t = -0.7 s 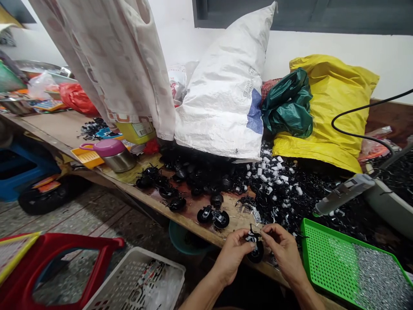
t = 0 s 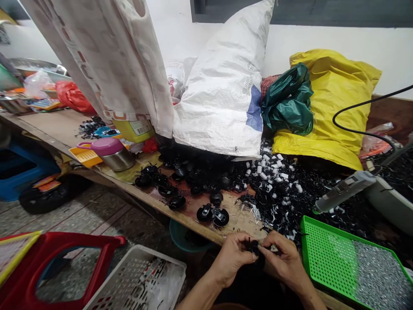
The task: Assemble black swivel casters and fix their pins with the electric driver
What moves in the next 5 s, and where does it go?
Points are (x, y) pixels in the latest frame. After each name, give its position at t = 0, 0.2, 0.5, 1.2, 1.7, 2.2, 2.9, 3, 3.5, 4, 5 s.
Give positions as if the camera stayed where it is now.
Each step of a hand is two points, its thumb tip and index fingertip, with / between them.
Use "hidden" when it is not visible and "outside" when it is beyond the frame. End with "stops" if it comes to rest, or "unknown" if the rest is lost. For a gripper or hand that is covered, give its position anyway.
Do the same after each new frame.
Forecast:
black caster assembly with prongs: (254, 251) (255, 256) (257, 251) (255, 249) (255, 246) (250, 235) (253, 243) (253, 244) (255, 248) (251, 236) (237, 232)
left hand: (261, 260)/(260, 248) (259, 265)/(263, 260) (263, 261)/(265, 253) (259, 247)/(257, 236) (258, 243)/(256, 232) (252, 230)/(248, 221) (253, 242)/(251, 230) (253, 243)/(252, 231) (259, 247)/(260, 236) (254, 233)/(257, 226) (241, 228)/(237, 219)
right hand: (262, 248)/(264, 254) (263, 254)/(267, 255) (263, 246)/(268, 246) (288, 202)/(284, 202) (286, 204)/(285, 203) (267, 248)/(256, 235) (270, 250)/(257, 244) (271, 251)/(258, 245) (268, 257)/(257, 251) (282, 187)/(277, 181) (256, 234)/(250, 227)

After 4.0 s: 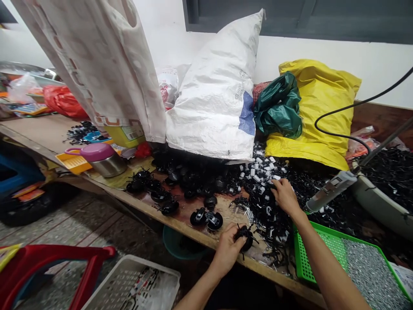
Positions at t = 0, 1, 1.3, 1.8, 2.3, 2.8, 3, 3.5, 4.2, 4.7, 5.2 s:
black caster assembly with prongs: (244, 239) (230, 235) (232, 236) (245, 244) (243, 242) (244, 244) (242, 252) (241, 262) (201, 219) (187, 219) (209, 197)
left hand: (247, 236)/(250, 228) (234, 231)/(230, 222) (237, 231)/(234, 223) (249, 249)/(251, 233) (251, 245)/(251, 230) (251, 252)/(255, 235) (247, 262)/(252, 246) (245, 270)/(248, 259) (209, 220)/(203, 210) (194, 217)/(185, 209) (212, 201)/(212, 189)
right hand: (275, 189)/(270, 184) (249, 237)/(244, 230) (253, 240)/(251, 226) (252, 256)/(250, 231) (249, 254)/(249, 233) (252, 238)/(253, 232) (253, 248)/(246, 247) (252, 261)/(248, 270) (232, 212)/(236, 220) (208, 205)/(210, 192) (234, 210)/(235, 200)

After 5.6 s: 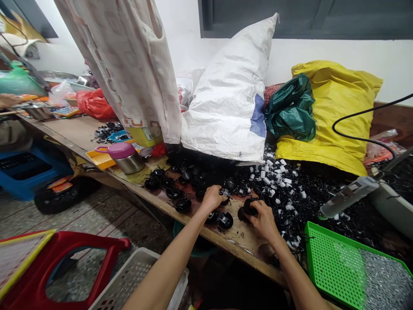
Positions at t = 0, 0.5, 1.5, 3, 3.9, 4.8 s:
round black caster shell: (244, 214) (245, 213) (255, 211) (252, 212) stops
round black caster shell: (251, 207) (256, 243) (265, 231) stops
small white and black insert: hidden hidden hidden (261, 240) (255, 245) (254, 233)
left hand: (226, 199)/(224, 190) (241, 224)/(245, 218) (254, 209)/(261, 204) (265, 248)/(267, 233) (260, 255)/(262, 243) (258, 235)/(257, 225)
right hand: (249, 214)/(249, 209) (271, 252)/(255, 251) (282, 197)/(285, 201) (267, 243)/(262, 239) (268, 222)/(265, 227) (275, 216)/(271, 220)

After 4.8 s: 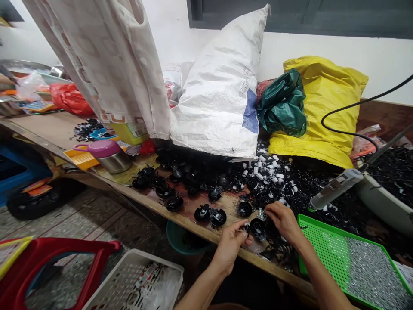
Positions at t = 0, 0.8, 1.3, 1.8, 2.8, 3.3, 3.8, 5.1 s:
round black caster shell: (244, 208) (244, 208) (244, 208) (244, 208) (246, 209) (255, 226) (239, 233) (239, 202)
small white and black insert: (247, 228) (249, 229) (249, 230) (251, 237) (269, 235) (265, 218) (246, 242) hidden
left hand: (250, 230)/(249, 220) (254, 235)/(254, 224) (254, 237)/(255, 227) (253, 242)/(259, 232) (248, 221)/(249, 205) (251, 237)/(255, 224) (236, 222)/(239, 221) (237, 204)/(241, 195)
right hand: (267, 210)/(264, 215) (260, 236)/(253, 225) (261, 237)/(254, 228) (257, 239)/(254, 235) (272, 241)/(274, 232) (267, 226)/(270, 216) (247, 250)/(249, 236) (275, 201)/(269, 199)

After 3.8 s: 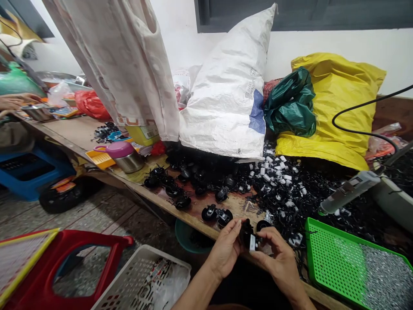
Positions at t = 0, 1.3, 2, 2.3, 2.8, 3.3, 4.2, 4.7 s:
round black caster shell: (246, 234) (245, 203) (241, 202) stops
small white and black insert: hidden hidden hidden hidden (272, 232) (262, 237) (258, 236) (252, 231)
left hand: (243, 223)/(246, 222) (244, 205)/(247, 196) (243, 205)/(245, 198) (262, 227)/(268, 223) (272, 239)/(279, 233) (267, 241)/(267, 231) (261, 244)/(264, 233) (256, 235)/(253, 227)
right hand: (253, 252)/(256, 238) (282, 203)/(277, 200) (275, 185)/(269, 183) (278, 184)/(276, 183) (276, 231)/(273, 232) (270, 244)/(263, 236) (267, 206)/(262, 207) (286, 195)/(288, 199)

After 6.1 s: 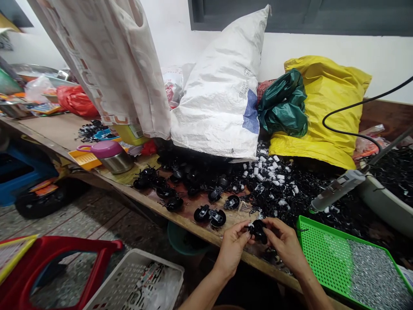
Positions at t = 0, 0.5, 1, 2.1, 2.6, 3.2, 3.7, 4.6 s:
small white and black insert: (250, 229) (245, 225) (242, 229) (247, 229) (246, 219) (250, 227) (252, 229) (253, 237)
left hand: (254, 232)/(253, 222) (247, 229)/(244, 218) (243, 232)/(241, 224) (250, 233)/(247, 225) (249, 219)/(244, 213) (254, 233)/(252, 226) (257, 238)/(255, 228) (258, 243)/(261, 235)
right hand: (266, 228)/(259, 223) (284, 204)/(281, 196) (263, 210)/(262, 215) (268, 205)/(270, 213) (243, 246)/(243, 252) (264, 237)/(259, 236) (264, 240)/(257, 238) (259, 240)/(256, 239)

